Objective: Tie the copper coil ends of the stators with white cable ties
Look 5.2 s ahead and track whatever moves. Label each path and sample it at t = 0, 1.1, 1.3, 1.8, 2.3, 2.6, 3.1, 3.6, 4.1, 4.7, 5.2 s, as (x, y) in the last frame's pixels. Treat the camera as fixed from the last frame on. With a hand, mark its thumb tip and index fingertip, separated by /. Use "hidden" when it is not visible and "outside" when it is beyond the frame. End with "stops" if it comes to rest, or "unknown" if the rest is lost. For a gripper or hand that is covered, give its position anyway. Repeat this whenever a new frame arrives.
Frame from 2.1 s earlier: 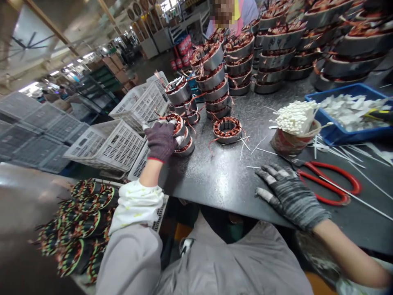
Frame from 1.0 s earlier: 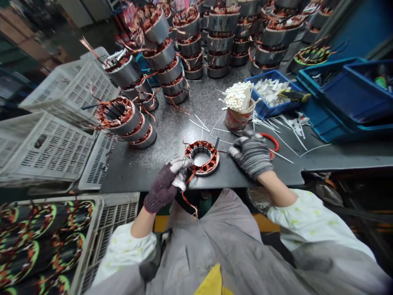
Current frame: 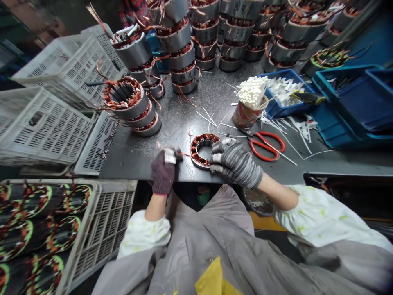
copper-wound stator: (205, 151) (205, 150) (204, 150) (206, 150) (206, 150) (205, 150) (204, 149) (213, 158) (206, 158) (201, 151) (200, 152)
white cable tie: hidden hidden (228, 162) (216, 160) (218, 159) (226, 159) (214, 156) (235, 172) (233, 135) (227, 122) (225, 128)
white cable tie: hidden hidden hidden hidden hidden hidden hidden hidden hidden (245, 144) (221, 171)
left hand: (175, 153)/(183, 153) (209, 164)/(212, 155) (207, 165)/(212, 156) (210, 157)/(210, 148) (215, 167)/(218, 158) (217, 163)/(218, 157) (208, 165)/(207, 160) (205, 174)/(209, 165) (206, 175)/(216, 170) (202, 166)/(208, 156) (203, 165)/(205, 159)

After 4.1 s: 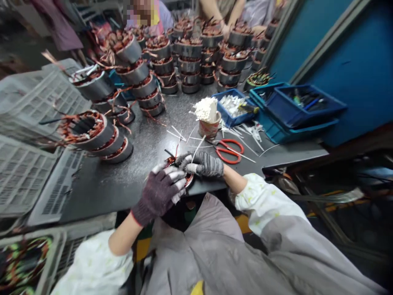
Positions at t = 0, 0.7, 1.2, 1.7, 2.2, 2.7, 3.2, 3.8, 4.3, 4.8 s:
copper-wound stator: (179, 174) (173, 168) (172, 168) (172, 169) (172, 168) (171, 168) (172, 168) (177, 171) (175, 172) (171, 169)
white cable tie: (198, 148) (192, 138) (191, 143) (192, 143) (192, 143) (191, 144) (192, 143) (202, 148) (191, 138) (167, 131)
white cable tie: hidden (207, 155) (193, 183) (185, 183) (184, 177) (184, 173) (202, 176) (190, 172) (208, 162) (195, 141)
left hand: (182, 190)/(190, 183) (177, 181)/(180, 172) (177, 181)/(178, 175) (176, 176)/(165, 161) (179, 177)/(181, 170) (181, 182)/(183, 172) (183, 178)/(184, 173) (187, 185)/(187, 178) (176, 193)/(180, 182) (180, 181)/(180, 174)
right hand: (189, 168)/(185, 167) (215, 159)/(216, 156) (210, 204)/(208, 206) (191, 188)/(186, 185) (186, 177)/(188, 177) (185, 177)/(183, 176) (209, 155)/(203, 163) (191, 172)/(190, 174) (182, 174)/(180, 177) (213, 121)/(214, 120)

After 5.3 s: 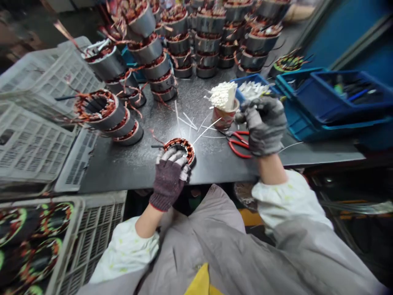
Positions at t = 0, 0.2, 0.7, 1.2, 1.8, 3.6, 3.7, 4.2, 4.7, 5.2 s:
copper-wound stator: (178, 154) (178, 155) (179, 156) (178, 156) (177, 156) (188, 161) (187, 161) (184, 159) (181, 155) (181, 155)
red-handled scissors: (237, 143) (237, 143) (237, 143) (237, 143) (237, 143) (237, 143) (237, 143) (233, 145) (233, 160) (212, 164)
white cable tie: (177, 117) (179, 120) (180, 120) (177, 121) (178, 121) (187, 132) (187, 131) (187, 140) (187, 136) hidden
white cable tie: (206, 130) (207, 133) (209, 134) (206, 133) (206, 133) (201, 126) (204, 127) (200, 130) (198, 131) (201, 127)
white cable tie: (241, 105) (202, 155) (194, 178) (191, 172) (190, 167) (230, 147) (233, 150) (219, 158) hidden hidden
left hand: (185, 169)/(187, 161) (183, 171)/(186, 162) (182, 171)/(186, 163) (184, 166)/(184, 161) (187, 171)/(189, 163) (191, 179)/(192, 174) (193, 181)/(194, 176) (181, 171)/(182, 169) (191, 156)/(188, 158) (175, 167)/(178, 165)
right hand: (245, 112)/(249, 113) (220, 181)/(215, 182) (207, 194)/(198, 196) (194, 169)/(195, 168) (192, 167)/(190, 167) unknown

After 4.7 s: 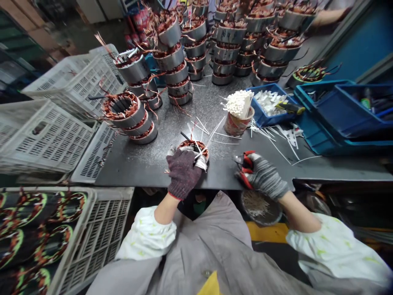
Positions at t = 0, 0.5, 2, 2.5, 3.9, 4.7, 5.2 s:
copper-wound stator: (193, 156) (194, 155) (191, 158) (189, 156) (123, 77) stops
copper-wound stator: (166, 32) (166, 32) (166, 32) (166, 32) (166, 32) (175, 31) (182, 30)
stack of stators: (176, 77) (176, 77) (176, 77) (176, 77) (176, 77) (185, 85) (191, 91)
red-handled scissors: (246, 166) (223, 168) (222, 171) (255, 148) stops
left hand: (203, 158)/(200, 160) (187, 167)/(190, 165) (181, 172)/(183, 158) (205, 172)/(201, 155) (139, 98)/(133, 74) unknown
right hand: (238, 169)/(240, 157) (214, 174)/(220, 159) (218, 178)/(223, 167) (229, 165)/(227, 158) (220, 170)/(215, 165) (225, 165)/(216, 161) (220, 164)/(215, 162)

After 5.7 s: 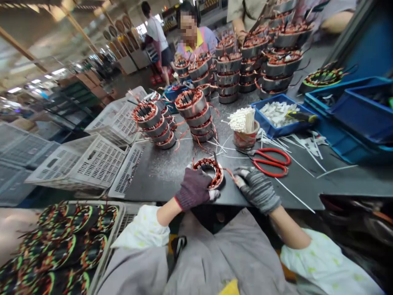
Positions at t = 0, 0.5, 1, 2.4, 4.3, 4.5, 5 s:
white cable tie: hidden hidden hidden (220, 191) (220, 184) (231, 183) (220, 150)
left hand: (216, 190)/(211, 181) (200, 173)/(208, 171) (213, 210)/(221, 204) (210, 186)/(213, 179) (218, 196)/(221, 188) (210, 195)/(214, 187) (208, 196)/(216, 191)
right hand: (237, 175)/(233, 172) (236, 159)/(237, 157) (214, 188)/(213, 181) (236, 211)/(225, 211) (221, 174)/(219, 183) (225, 181)/(221, 179) (215, 174)/(214, 179)

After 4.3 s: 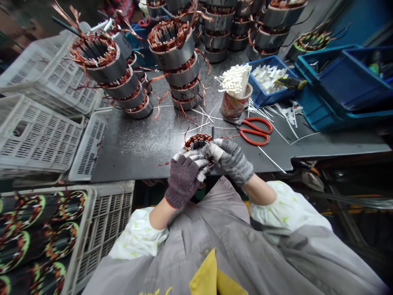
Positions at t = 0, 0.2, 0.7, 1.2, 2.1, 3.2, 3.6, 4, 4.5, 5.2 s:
white cable tie: (209, 158) (220, 155) (209, 121) (216, 126) (220, 124) stops
white cable tie: hidden hidden hidden hidden (235, 137) (210, 170) (204, 163) (205, 159) (207, 161) (227, 165)
left hand: (205, 170)/(208, 162) (198, 170)/(201, 161) (195, 171)/(202, 165) (196, 169)/(203, 160) (195, 170)/(202, 159) (198, 164)/(201, 158) (198, 160)/(196, 149) (202, 163)/(205, 157) (202, 165)/(206, 157) (203, 161)/(204, 157)
right hand: (212, 147)/(208, 157) (215, 154)/(209, 153) (203, 148)/(201, 154) (239, 87)/(241, 89) (254, 156)/(251, 155) (222, 183)/(214, 187) (211, 164)/(207, 163) (205, 163)/(207, 162) (208, 162)/(208, 162) (251, 136)/(240, 137)

